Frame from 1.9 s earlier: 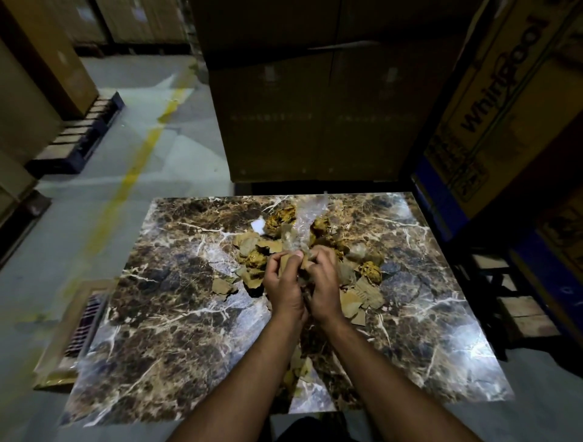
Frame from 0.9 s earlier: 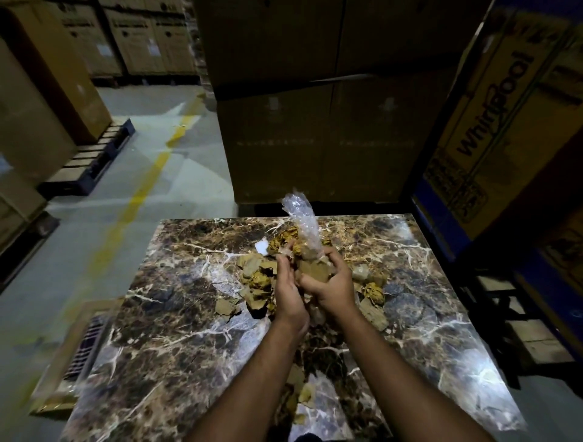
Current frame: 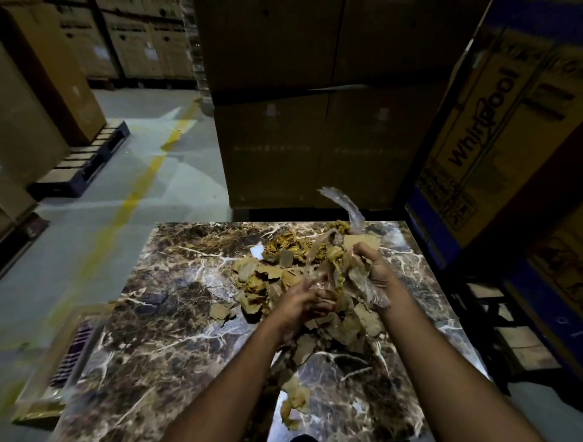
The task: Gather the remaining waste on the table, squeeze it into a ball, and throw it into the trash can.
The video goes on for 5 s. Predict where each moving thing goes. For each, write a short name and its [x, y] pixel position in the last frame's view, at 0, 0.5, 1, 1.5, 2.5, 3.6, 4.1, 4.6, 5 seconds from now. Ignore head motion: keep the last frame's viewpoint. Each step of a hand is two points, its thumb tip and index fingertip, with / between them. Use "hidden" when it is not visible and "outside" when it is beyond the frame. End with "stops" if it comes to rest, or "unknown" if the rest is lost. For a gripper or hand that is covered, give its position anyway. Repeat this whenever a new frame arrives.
wad of clear plastic and cardboard scraps: [351, 262] [340, 249] [322, 256] [329, 265] [175, 412] hidden outside outside outside
left hand: [318, 298]/[322, 279] [317, 245]/[320, 243] [330, 242]/[301, 242] [328, 258]/[318, 251] [176, 393]/[166, 388] unknown
right hand: [344, 247]/[345, 261] [323, 252]/[345, 236] [331, 246]/[318, 249] [335, 252]/[344, 215] [177, 389]/[155, 382] unknown

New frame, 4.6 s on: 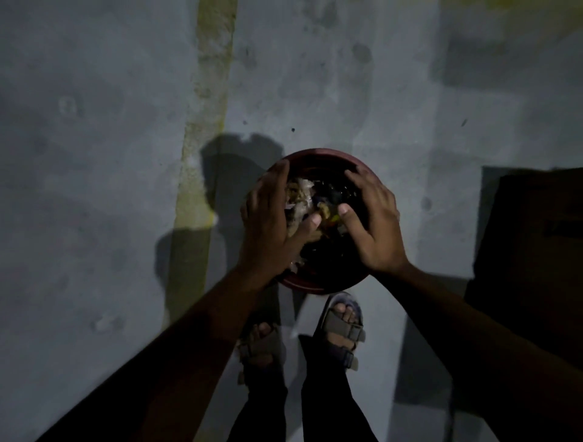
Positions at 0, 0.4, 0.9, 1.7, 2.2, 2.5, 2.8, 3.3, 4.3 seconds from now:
wad of clear plastic and cardboard scraps: [308, 208] [315, 208] [325, 222] [325, 222] hidden hidden hidden hidden hidden
left hand: [314, 210]/[283, 165] [315, 231]/[305, 190] [315, 242]/[306, 182] unknown
right hand: [344, 201]/[351, 170] [314, 231]/[322, 196] [342, 245]/[350, 195] unknown

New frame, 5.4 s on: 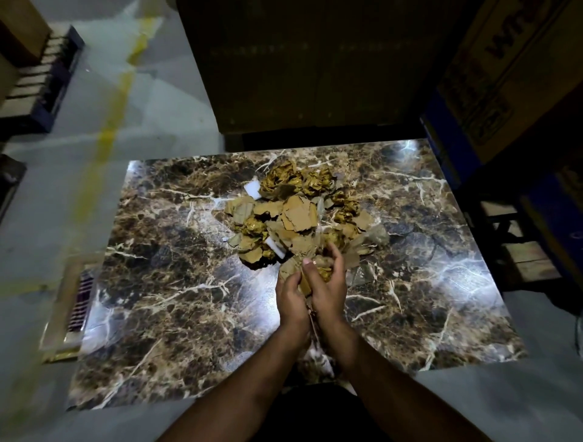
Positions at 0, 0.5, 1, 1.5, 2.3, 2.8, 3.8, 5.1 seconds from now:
handful of torn cardboard scraps: [308, 272] [304, 246] [302, 230] [296, 221] [311, 216] [327, 220] [315, 241] [298, 213]
left hand: [298, 274]/[310, 273] [292, 247]/[309, 248] [300, 233]/[290, 212] [283, 209]/[282, 207] [281, 188]/[306, 172] [271, 203]/[291, 193] [302, 256]/[286, 222] [267, 205]/[270, 195]
right hand: [305, 258]/[322, 243] [301, 245]/[300, 249] [305, 235]/[300, 212] [300, 217]/[289, 199] [288, 207]/[303, 197] [316, 217]/[328, 208] [329, 236]/[335, 217] [321, 199]/[331, 187]

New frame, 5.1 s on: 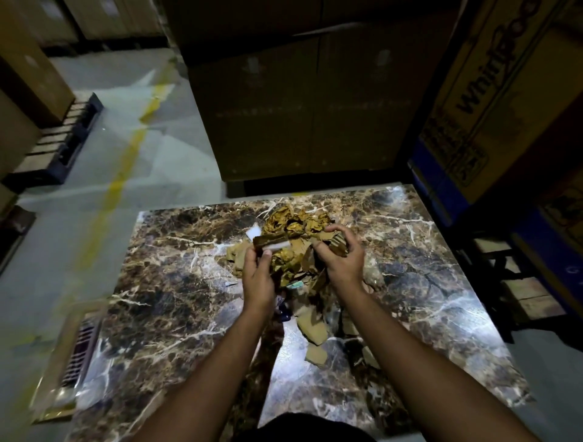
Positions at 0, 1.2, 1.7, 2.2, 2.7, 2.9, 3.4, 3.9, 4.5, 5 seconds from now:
handful of torn cardboard scraps: [296, 257] [269, 301] outside hidden outside outside outside outside outside outside
left hand: [268, 251]/[270, 242] [243, 301]/[253, 289] outside unknown
right hand: [317, 245]/[325, 234] [278, 279]/[263, 286] outside unknown

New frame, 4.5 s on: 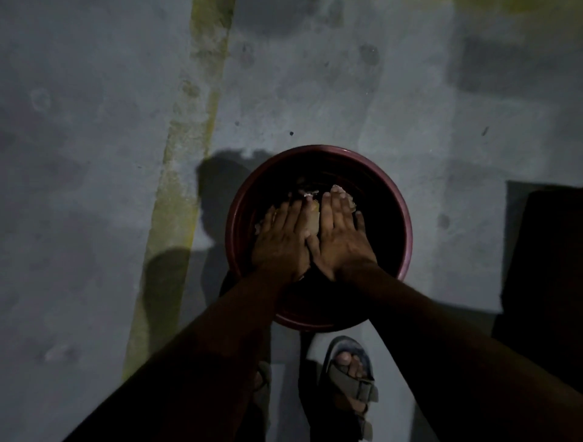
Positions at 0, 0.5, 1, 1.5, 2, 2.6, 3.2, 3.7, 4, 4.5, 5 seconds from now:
left hand: [305, 233]/[305, 199] [301, 252]/[297, 196] unknown

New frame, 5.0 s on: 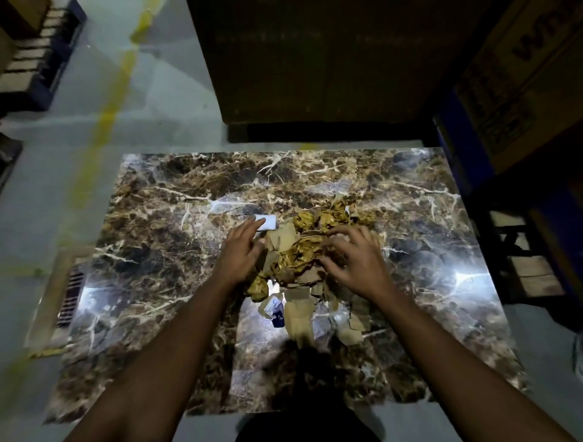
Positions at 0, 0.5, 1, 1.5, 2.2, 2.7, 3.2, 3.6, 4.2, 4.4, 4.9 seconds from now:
bunch of crumpled brown tape and cardboard: [302, 251] [315, 254] [314, 252] [308, 244] [318, 228] [324, 216] [346, 203] [347, 191] [337, 212] [337, 218] [245, 288]
left hand: [263, 238]/[262, 219] [263, 266]/[254, 246] [297, 251]/[302, 245] [306, 238]/[298, 256] [310, 219]/[316, 223] [303, 207]/[317, 193] [269, 210]/[293, 203] [289, 226]/[312, 213] [344, 198]/[337, 190] [353, 209]/[338, 195] [229, 300]/[224, 287]
right hand: [323, 259]/[323, 245] [370, 261]/[373, 242] [327, 247]/[327, 232] [309, 239]/[313, 248] [318, 219]/[317, 214] [313, 226]/[313, 199] [355, 200]/[367, 171] [369, 179]/[386, 155] [356, 204]/[341, 196] [357, 213]/[348, 202] [237, 301]/[225, 285]

